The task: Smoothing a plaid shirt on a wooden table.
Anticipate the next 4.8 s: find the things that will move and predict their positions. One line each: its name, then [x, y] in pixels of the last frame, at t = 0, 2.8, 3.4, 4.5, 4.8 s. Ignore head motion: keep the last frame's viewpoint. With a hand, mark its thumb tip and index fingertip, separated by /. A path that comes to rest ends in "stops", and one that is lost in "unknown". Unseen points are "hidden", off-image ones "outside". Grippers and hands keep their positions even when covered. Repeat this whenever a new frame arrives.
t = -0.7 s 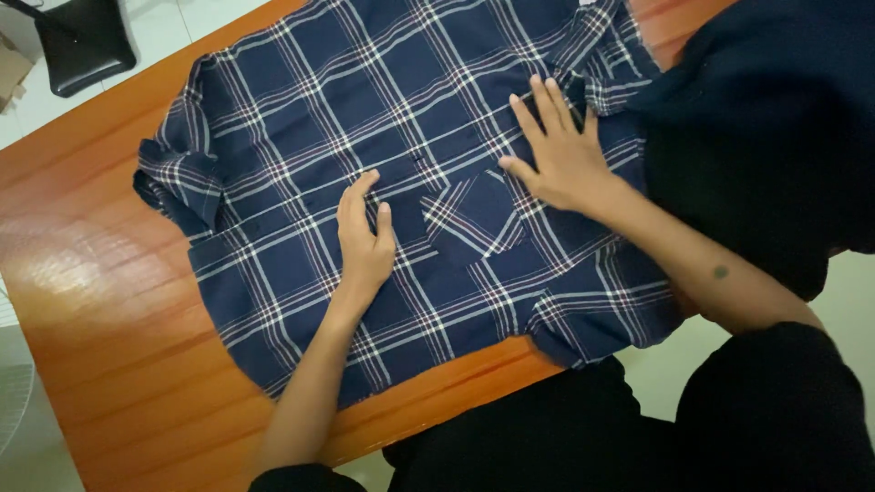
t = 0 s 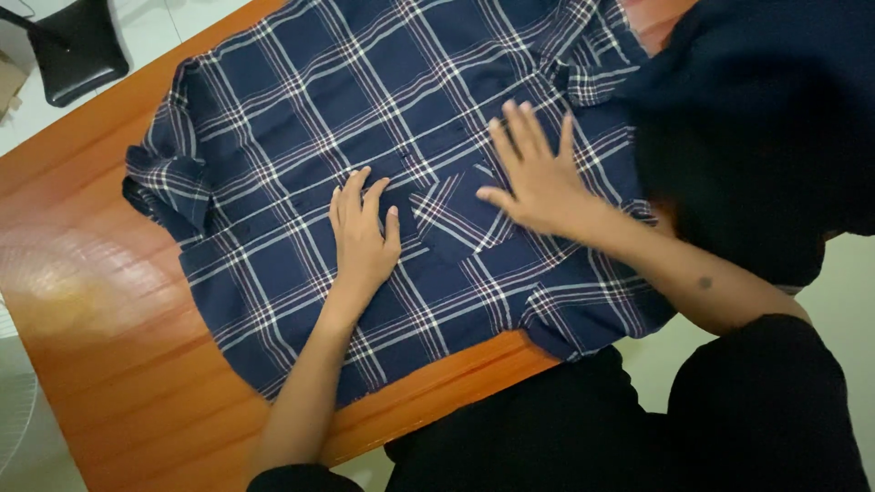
left hand: [392, 206]/[388, 180] [396, 215]/[389, 187] [401, 213]/[396, 186] [468, 263]/[443, 210] [346, 246]/[298, 217]

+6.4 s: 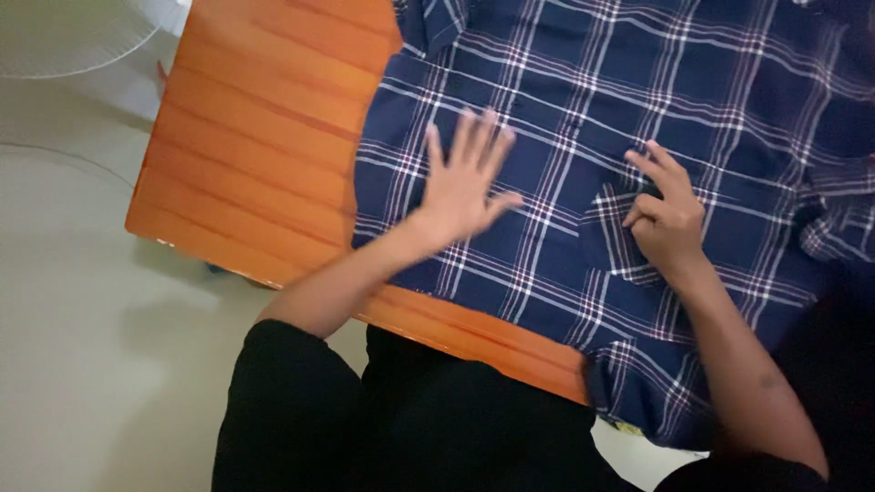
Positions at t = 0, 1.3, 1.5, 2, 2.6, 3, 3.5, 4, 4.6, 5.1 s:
left hand: [521, 195]/[506, 131] [479, 162]/[518, 112] [513, 166]/[508, 140] [533, 185]/[510, 156] [523, 175]/[493, 152] [520, 175]/[493, 153] [535, 215]/[542, 157] [551, 253]/[561, 193] [551, 253]/[561, 193] [516, 181]/[494, 118]
right hand: [634, 196]/[637, 220] [638, 203]/[637, 222] [646, 201]/[640, 219] [647, 199]/[642, 216] [651, 190]/[645, 208] [650, 192]/[641, 209] [649, 188]/[635, 214] [616, 202]/[631, 166] [620, 196]/[596, 201] [615, 204]/[615, 234]

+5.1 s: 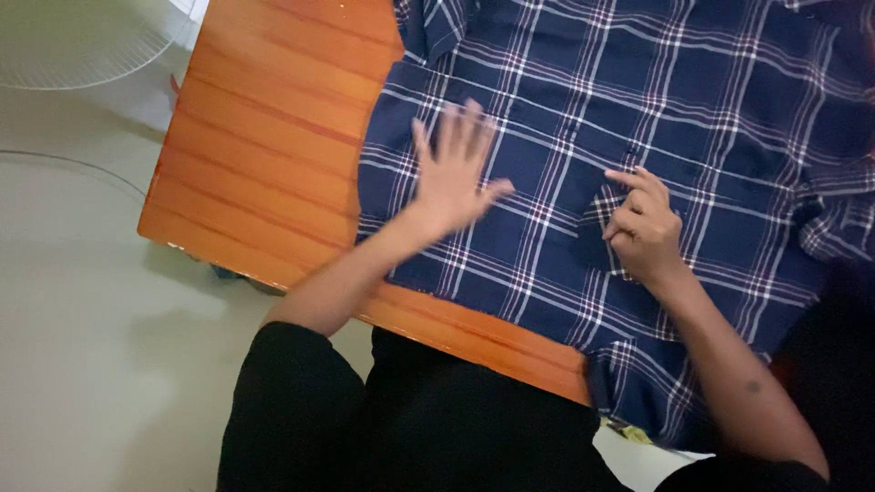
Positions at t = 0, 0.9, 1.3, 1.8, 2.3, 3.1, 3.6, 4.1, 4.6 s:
left hand: [512, 184]/[491, 122] [513, 178]/[512, 120] [463, 150]/[518, 111] [529, 203]/[528, 154] [495, 160]/[470, 102] [503, 179]/[463, 111] [516, 189]/[508, 126] [549, 273]/[566, 208] [535, 245]/[527, 168]

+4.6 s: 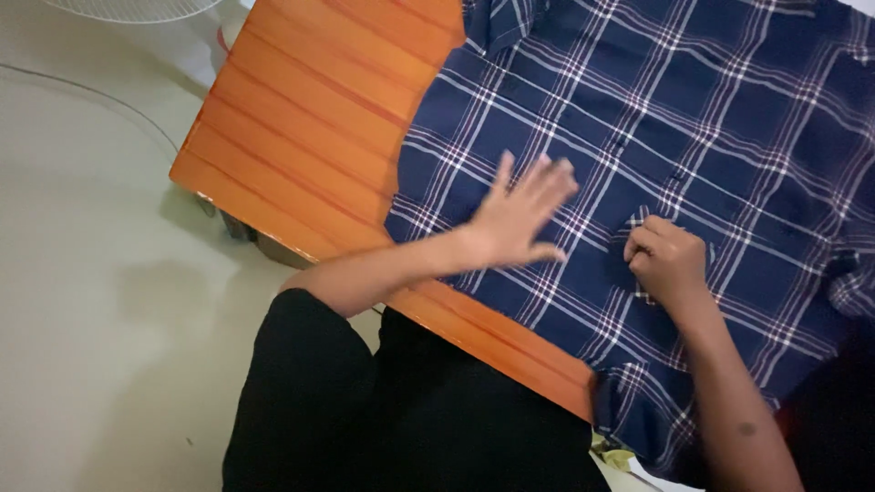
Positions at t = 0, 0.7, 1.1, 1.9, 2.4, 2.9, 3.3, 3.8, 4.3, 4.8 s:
left hand: [563, 255]/[568, 178] [570, 274]/[586, 204] [545, 180]/[538, 120] [547, 187]/[526, 118] [542, 168]/[524, 103] [567, 252]/[577, 179] [571, 279]/[578, 194] [526, 141]/[481, 77] [575, 257]/[577, 188] [545, 198]/[595, 191]
right hand: [637, 237]/[636, 257] [637, 236]/[636, 260] [643, 239]/[637, 259] [649, 232]/[631, 252] [652, 226]/[614, 210] [637, 229]/[646, 253] [643, 232]/[648, 258] [651, 239]/[641, 255] [638, 236]/[641, 257] [635, 240]/[635, 263]

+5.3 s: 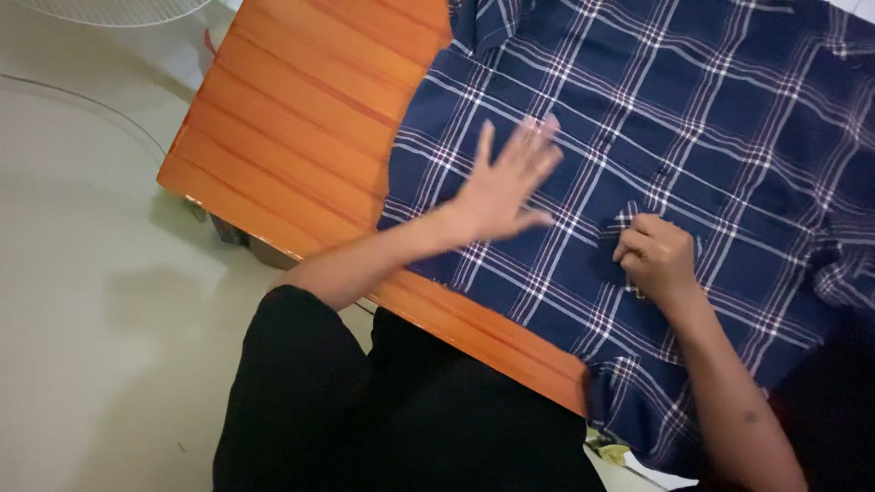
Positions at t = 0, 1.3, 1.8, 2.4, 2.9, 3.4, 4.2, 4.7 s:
left hand: [554, 222]/[561, 151] [541, 202]/[540, 130] [528, 159]/[517, 93] [531, 169]/[516, 103] [551, 198]/[559, 139] [567, 288]/[594, 241] [566, 243]/[588, 187] [695, 343]/[750, 298]
right hand: [626, 236]/[628, 256] [626, 233]/[624, 248] [627, 233]/[625, 248] [627, 234]/[625, 252] [630, 237]/[626, 249] [629, 225]/[626, 260] [651, 301]/[683, 257] [728, 318]/[779, 290]

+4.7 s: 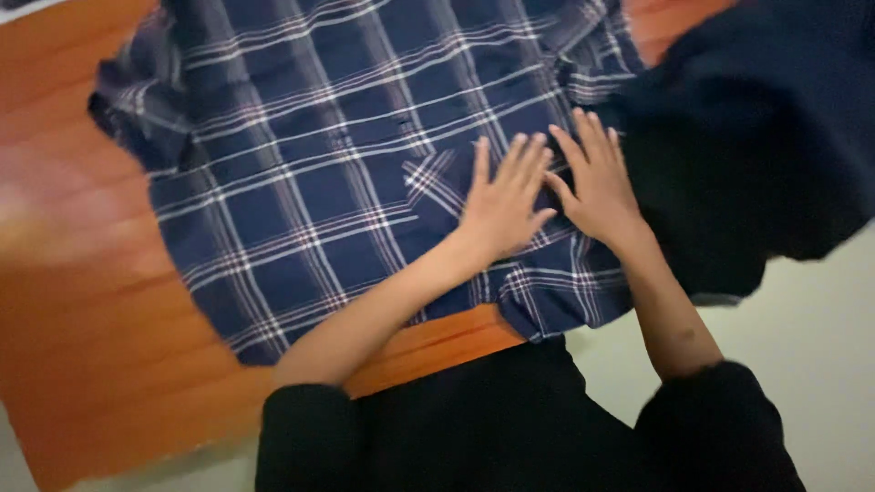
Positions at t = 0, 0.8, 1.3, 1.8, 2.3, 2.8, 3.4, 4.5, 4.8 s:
left hand: [545, 213]/[542, 151] [301, 219]/[246, 191] [298, 225]/[244, 195] [317, 224]/[280, 183] [547, 213]/[542, 156] [342, 214]/[302, 179] [401, 225]/[375, 175] [315, 212]/[255, 181] [411, 257]/[387, 205]
right hand: [547, 177]/[554, 128] [453, 180]/[442, 141] [342, 252]/[316, 207] [557, 148]/[551, 116] [551, 138]/[547, 115] [553, 147]/[549, 122] [391, 173]/[382, 123] [388, 179]/[372, 136] [388, 179]/[370, 137]

